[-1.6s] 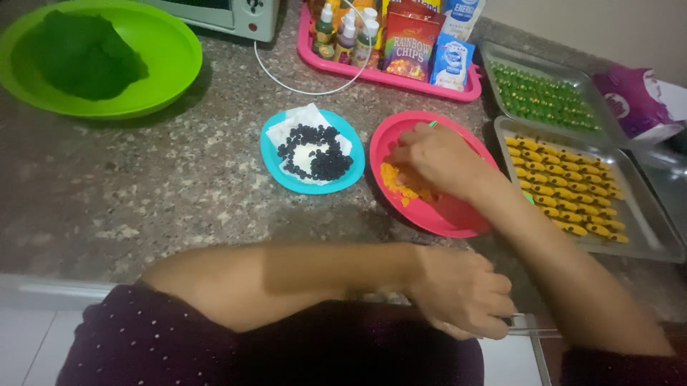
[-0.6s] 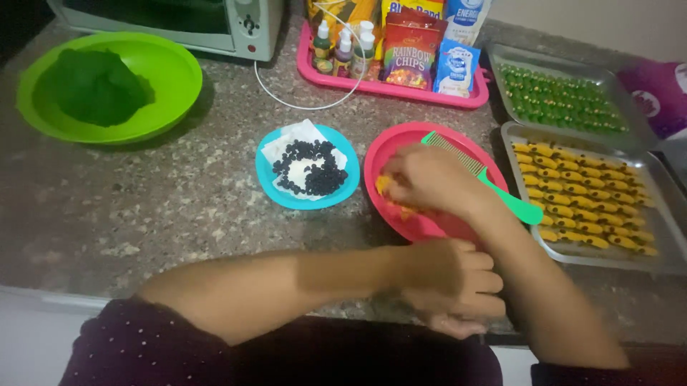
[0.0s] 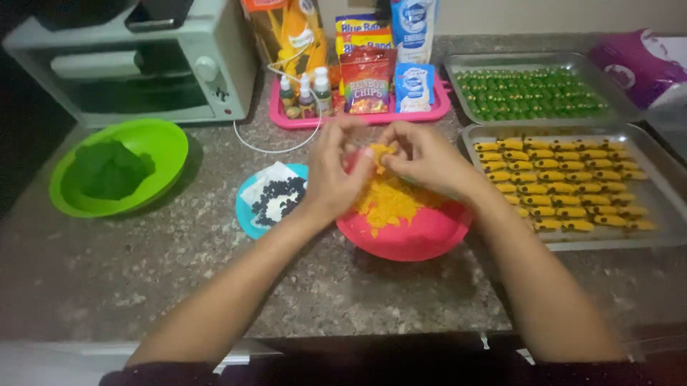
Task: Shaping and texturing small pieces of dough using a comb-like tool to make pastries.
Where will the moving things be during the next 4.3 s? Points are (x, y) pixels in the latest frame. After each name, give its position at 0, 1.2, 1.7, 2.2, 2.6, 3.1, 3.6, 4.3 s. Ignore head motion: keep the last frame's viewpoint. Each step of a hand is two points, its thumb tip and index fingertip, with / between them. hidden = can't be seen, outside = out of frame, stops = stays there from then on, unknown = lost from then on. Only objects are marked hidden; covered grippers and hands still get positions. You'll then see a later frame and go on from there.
small piece of yellow dough: (380, 153) (374, 147) (396, 128) (372, 139) (373, 143) stops
left hand: (371, 152)/(368, 130) (367, 144)/(370, 136) (382, 154)/(382, 138) (363, 135)/(379, 145) (367, 142)/(377, 134) (374, 141)/(384, 136) (367, 141)/(384, 147) (364, 137)/(381, 135)
right hand: (385, 166)/(380, 150) (372, 155)/(367, 132) (384, 137)/(376, 123) (370, 143)/(373, 127) (370, 150)/(377, 134) (376, 154)/(379, 145) (369, 152)/(373, 138) (369, 153)/(376, 141)

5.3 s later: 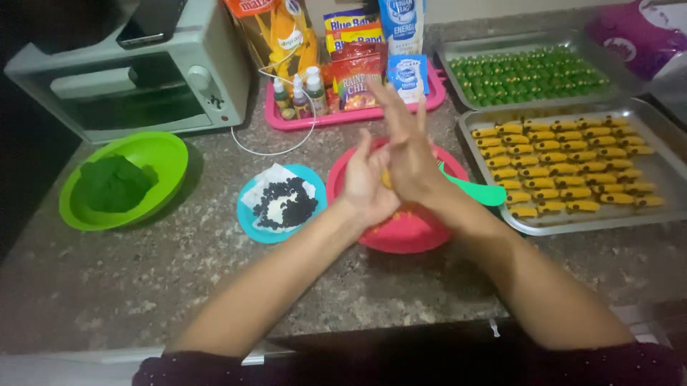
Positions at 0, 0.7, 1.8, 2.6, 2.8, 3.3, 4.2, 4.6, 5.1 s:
green plastic comb: (453, 180) (453, 180) (453, 180) (453, 180) (453, 180) (413, 175) (370, 177) (380, 218) (364, 231)
small piece of yellow dough: (386, 178) hidden hidden (390, 113) (398, 129) (389, 124) (346, 156) (352, 168) (360, 182)
left hand: (370, 123)/(417, 127) (353, 140)/(402, 151) (344, 150)/(367, 120) (331, 116)/(351, 95) (366, 132)/(359, 112) (374, 137)/(360, 119) (335, 147)/(348, 148) (334, 166)/(356, 155) (350, 178)/(369, 168)
right hand: (401, 150)/(359, 90) (379, 157)/(362, 89) (345, 176)/(333, 109) (386, 131)/(393, 128) (401, 136)/(412, 133) (394, 133)/(403, 124) (350, 157)/(349, 138) (319, 178)/(311, 131) (339, 139)/(342, 94)

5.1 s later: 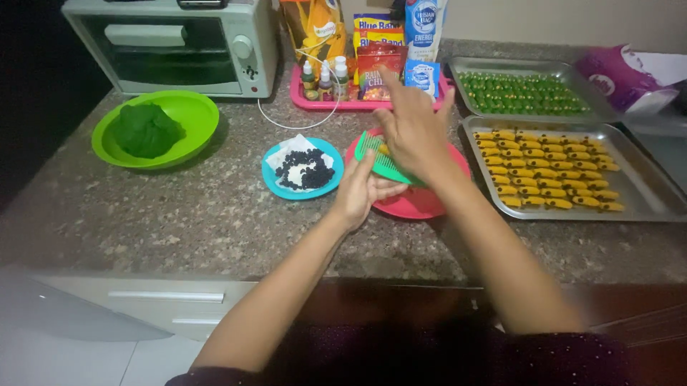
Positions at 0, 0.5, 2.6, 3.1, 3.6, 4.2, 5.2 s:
green plastic comb: (399, 172) (404, 166) (439, 171) stops
small piece of yellow dough: (384, 149) (386, 141) (323, 189) (270, 344) (289, 245) (246, 152) (271, 167)
right hand: (375, 107)/(381, 72) (387, 152)/(390, 136) (323, 199)/(309, 184) (278, 329)/(273, 327) (299, 243)/(293, 240) (303, 148)/(310, 139) (297, 159)/(294, 157)

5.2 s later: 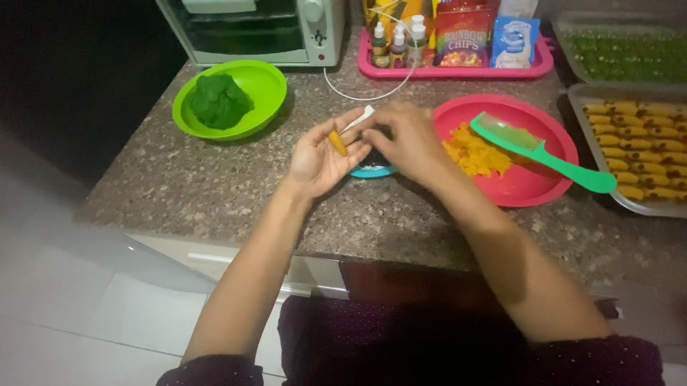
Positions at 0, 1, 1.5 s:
small piece of yellow dough: (337, 143) (328, 143) (321, 143)
left hand: (333, 120)/(362, 109) (322, 116)/(350, 110) (311, 123)/(341, 109)
right hand: (367, 135)/(363, 132) (378, 128)/(377, 123) (365, 162)/(365, 156)

